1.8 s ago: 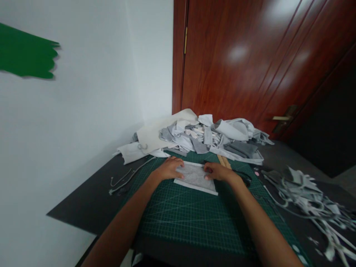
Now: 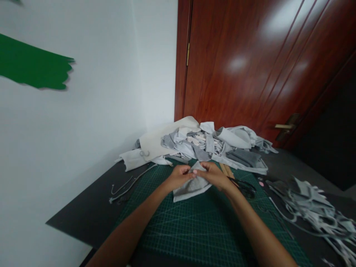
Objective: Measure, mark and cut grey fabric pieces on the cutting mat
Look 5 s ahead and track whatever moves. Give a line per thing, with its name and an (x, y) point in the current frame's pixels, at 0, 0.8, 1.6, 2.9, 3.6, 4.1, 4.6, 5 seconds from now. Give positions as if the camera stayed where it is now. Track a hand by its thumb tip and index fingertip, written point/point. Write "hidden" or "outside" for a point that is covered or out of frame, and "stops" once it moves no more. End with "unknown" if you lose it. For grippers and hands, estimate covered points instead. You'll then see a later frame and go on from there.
grey fabric piece: (192, 185) (187, 174) (183, 172) (183, 172) (188, 176) (186, 186) (184, 190) (188, 181)
left hand: (198, 175)/(191, 176) (187, 160)/(183, 167) (179, 155)/(180, 160) (178, 156)/(177, 162) (183, 161)/(184, 161) (193, 174)/(193, 162) (189, 163)/(187, 165) (186, 160)/(185, 164)
right hand: (193, 173)/(197, 173) (196, 163)/(201, 163) (196, 160)/(200, 163) (197, 161)/(200, 159) (201, 157)/(205, 158) (190, 167)/(197, 166) (181, 178)/(187, 163) (188, 168)/(193, 173)

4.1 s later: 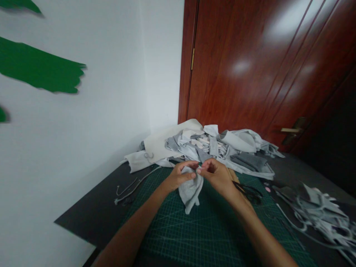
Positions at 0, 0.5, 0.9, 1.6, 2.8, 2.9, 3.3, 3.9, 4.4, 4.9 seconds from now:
grey fabric piece: (191, 189) (189, 193) (192, 184) (192, 178) (197, 193) (202, 197) (200, 193) (194, 192) (191, 194) (190, 193)
left hand: (198, 177)/(198, 165) (194, 166)/(191, 168) (191, 163)/(189, 167) (185, 160)/(183, 164) (194, 181)/(198, 171) (202, 191)/(208, 182) (205, 187)/(205, 172) (201, 172)/(198, 173) (198, 168)/(193, 174) (196, 166)/(194, 168)
right hand: (195, 170)/(202, 169) (186, 181)/(192, 166) (193, 171)/(197, 177) (195, 173)/(202, 176) (205, 190)/(204, 188) unknown

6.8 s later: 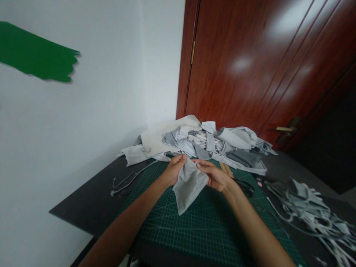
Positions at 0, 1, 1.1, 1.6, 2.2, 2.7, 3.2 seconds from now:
grey fabric piece: (189, 185) (200, 162) (200, 162) (195, 186) stops
left hand: (187, 156)/(187, 163) (174, 147)/(173, 155) (174, 147)/(173, 155) (180, 165)/(179, 158) (178, 189)/(182, 170) (167, 189)/(175, 167) (167, 188)/(175, 166)
right hand: (195, 166)/(193, 165) (228, 147)/(227, 154) (228, 147)/(228, 154) (214, 167)/(214, 168) (211, 196)/(209, 188) (227, 200)/(220, 188) (221, 198)/(220, 190)

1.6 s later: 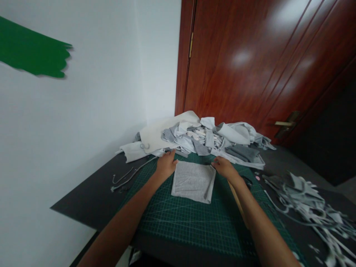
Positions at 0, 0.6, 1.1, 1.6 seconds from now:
left hand: (179, 161)/(178, 154) (177, 184)/(181, 166) (166, 184)/(174, 163) (166, 184)/(174, 162)
right hand: (213, 163)/(213, 163) (210, 190)/(208, 183) (225, 194)/(218, 183) (219, 193)/(218, 185)

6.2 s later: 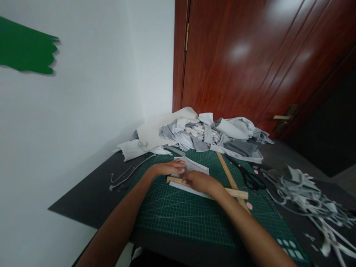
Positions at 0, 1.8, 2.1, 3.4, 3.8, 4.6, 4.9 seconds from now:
grey fabric piece: (192, 168) (194, 181) (197, 183) (197, 185) (194, 190) stops
wide wooden ruler: (206, 188) (195, 208) stops
narrow wooden ruler: (231, 179) (233, 184) (230, 182) (221, 182) (215, 171) (198, 174) (192, 175)
left hand: (184, 172)/(186, 167) (199, 197)/(199, 173) (201, 204)/(200, 173) (202, 208)/(203, 175) (202, 205)/(202, 176) (198, 179)/(194, 182) (195, 198)/(196, 190)
right hand: (184, 183)/(182, 184) (224, 168)/(223, 164) (223, 168)/(221, 164) (210, 170)/(211, 169) (206, 162)/(203, 159) (187, 178)/(186, 182) (195, 181)/(194, 178)

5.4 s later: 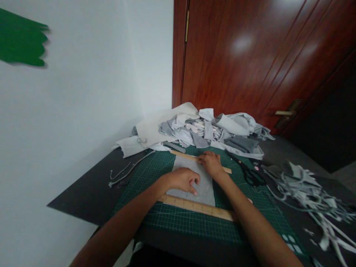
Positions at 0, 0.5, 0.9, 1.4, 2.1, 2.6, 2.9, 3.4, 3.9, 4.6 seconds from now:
wide wooden ruler: (196, 207) (196, 207) (196, 207) (196, 207) (196, 207) (192, 206) (191, 207) (189, 202) (188, 207) (190, 207)
left hand: (195, 197)/(197, 187) (201, 188)/(196, 185) (193, 172)/(187, 165) (192, 169)/(186, 157) (190, 166)/(186, 154) (189, 178)/(194, 168) (187, 184)/(194, 169) (185, 184)/(193, 169) (185, 184)/(194, 169) (187, 186)/(194, 169)
right hand: (201, 161)/(199, 160) (203, 162)/(197, 158) (204, 161)/(198, 159) (202, 159)/(204, 159) (206, 164)/(202, 162) (195, 209)/(191, 195) (194, 209)/(189, 199) (193, 204)/(188, 198) (192, 212)/(185, 202) (197, 208)/(192, 197)

